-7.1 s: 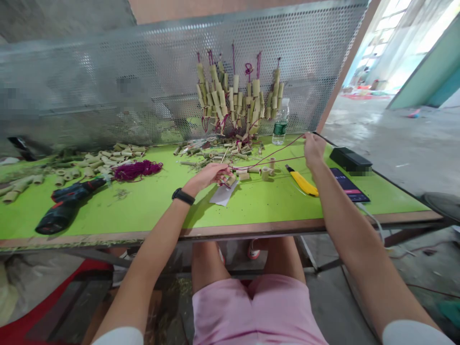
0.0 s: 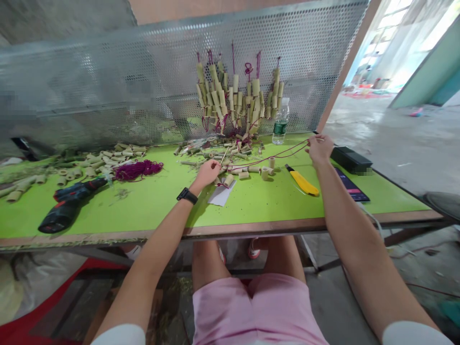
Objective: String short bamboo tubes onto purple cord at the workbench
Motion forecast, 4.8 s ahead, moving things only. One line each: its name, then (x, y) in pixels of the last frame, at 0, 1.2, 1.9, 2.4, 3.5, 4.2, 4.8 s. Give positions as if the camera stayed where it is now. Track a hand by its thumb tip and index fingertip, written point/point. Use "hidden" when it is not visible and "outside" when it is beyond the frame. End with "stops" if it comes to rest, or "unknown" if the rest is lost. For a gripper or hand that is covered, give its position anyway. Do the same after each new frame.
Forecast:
length of purple cord: (270, 157) (272, 160) (272, 161) (272, 160) (264, 159) (252, 147) (252, 144)
left hand: (217, 167)/(220, 169) (225, 174)/(225, 163) (226, 170)/(228, 173) (226, 170)/(226, 176) (220, 158)/(222, 162) (201, 151)/(204, 160) (197, 153)/(201, 160)
right hand: (307, 138)/(314, 138) (300, 139)/(303, 140) (299, 139)/(301, 140) (297, 139)/(299, 140) (296, 136)/(301, 138) (293, 142)/(299, 138) (303, 130)/(303, 135)

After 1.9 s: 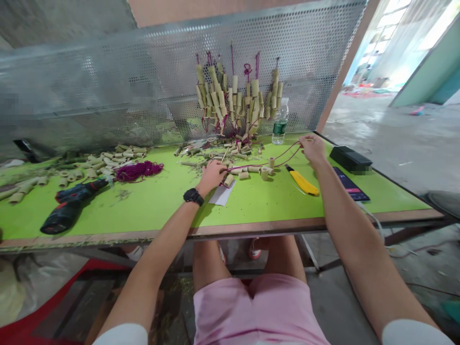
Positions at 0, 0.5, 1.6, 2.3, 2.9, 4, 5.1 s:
length of purple cord: (272, 161) (271, 160) (264, 159) (251, 147) (252, 144) (272, 163) (247, 191)
left hand: (226, 171)/(228, 173) (226, 170)/(226, 176) (220, 159)/(222, 163) (201, 152)/(203, 160) (197, 154)/(201, 160) (237, 178)/(228, 185) (242, 167)/(239, 173)
right hand: (299, 139)/(301, 140) (297, 139)/(299, 140) (295, 136)/(300, 138) (292, 142)/(298, 137) (303, 130)/(302, 135) (321, 114)/(315, 129) (237, 166)/(236, 174)

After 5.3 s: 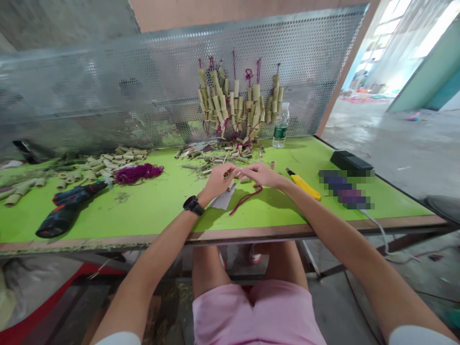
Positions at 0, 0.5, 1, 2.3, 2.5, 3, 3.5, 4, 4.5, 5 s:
left hand: (240, 169)/(237, 177) (235, 163)/(231, 182) (237, 165)/(237, 180) (238, 168)/(234, 175) (237, 166)/(232, 176) (240, 169)/(237, 179) (245, 175)/(242, 183) (243, 170)/(235, 186) (239, 165)/(232, 190) (242, 173)/(240, 179)
right hand: (238, 169)/(239, 180) (237, 171)/(237, 176) (235, 172)/(236, 176) (236, 174)/(234, 172) (236, 174)/(234, 172) (237, 170)/(240, 178) (238, 168)/(246, 183) (237, 168)/(239, 181) (236, 174)/(236, 177) (238, 169)/(248, 181)

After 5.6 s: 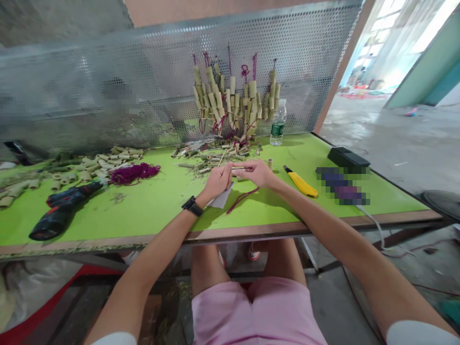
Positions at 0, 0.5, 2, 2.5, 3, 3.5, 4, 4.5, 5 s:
left hand: (232, 161)/(228, 184) (238, 168)/(236, 177) (238, 171)/(237, 175) (235, 163)/(230, 177) (239, 166)/(233, 178) (234, 166)/(229, 171) (232, 180)/(226, 184) (230, 167)/(234, 169) (243, 172)/(238, 180)
right hand: (232, 173)/(231, 171) (234, 166)/(242, 176) (234, 166)/(243, 178) (231, 172)/(231, 172) (235, 168)/(236, 171) (240, 163)/(248, 171) (238, 162)/(247, 177) (238, 161)/(243, 177) (234, 167)/(248, 180)

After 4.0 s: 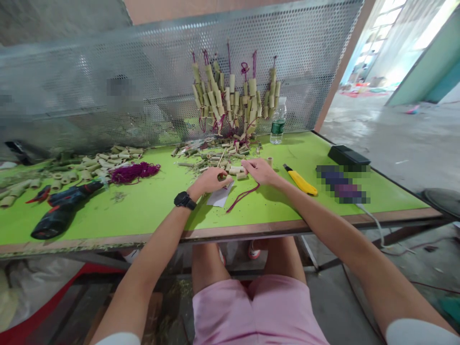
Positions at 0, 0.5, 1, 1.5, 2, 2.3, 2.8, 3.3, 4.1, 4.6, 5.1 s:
length of purple cord: (247, 192) (248, 191) (246, 191) (253, 189) (248, 187) (251, 185) (245, 171) (243, 178) (241, 172) stops
short bamboo tube: (228, 181) hidden hidden hidden hidden hidden hidden hidden hidden hidden (222, 166)
left hand: (232, 179)/(226, 183) (229, 166)/(234, 168) (243, 171)/(238, 179) (233, 159)/(228, 173) (238, 164)/(232, 177) (230, 156)/(226, 172) (230, 156)/(225, 172) (237, 163)/(231, 177) (234, 158)/(230, 174) (228, 153)/(226, 168) (220, 156)/(221, 161)
right hand: (238, 160)/(246, 176) (238, 160)/(243, 176) (234, 165)/(248, 179) (238, 158)/(240, 170) (236, 171)/(230, 166) (236, 167)/(233, 166) (252, 143)/(256, 160) (232, 166)/(239, 171) (233, 165)/(235, 168) (233, 163)/(235, 167) (233, 167)/(242, 173)

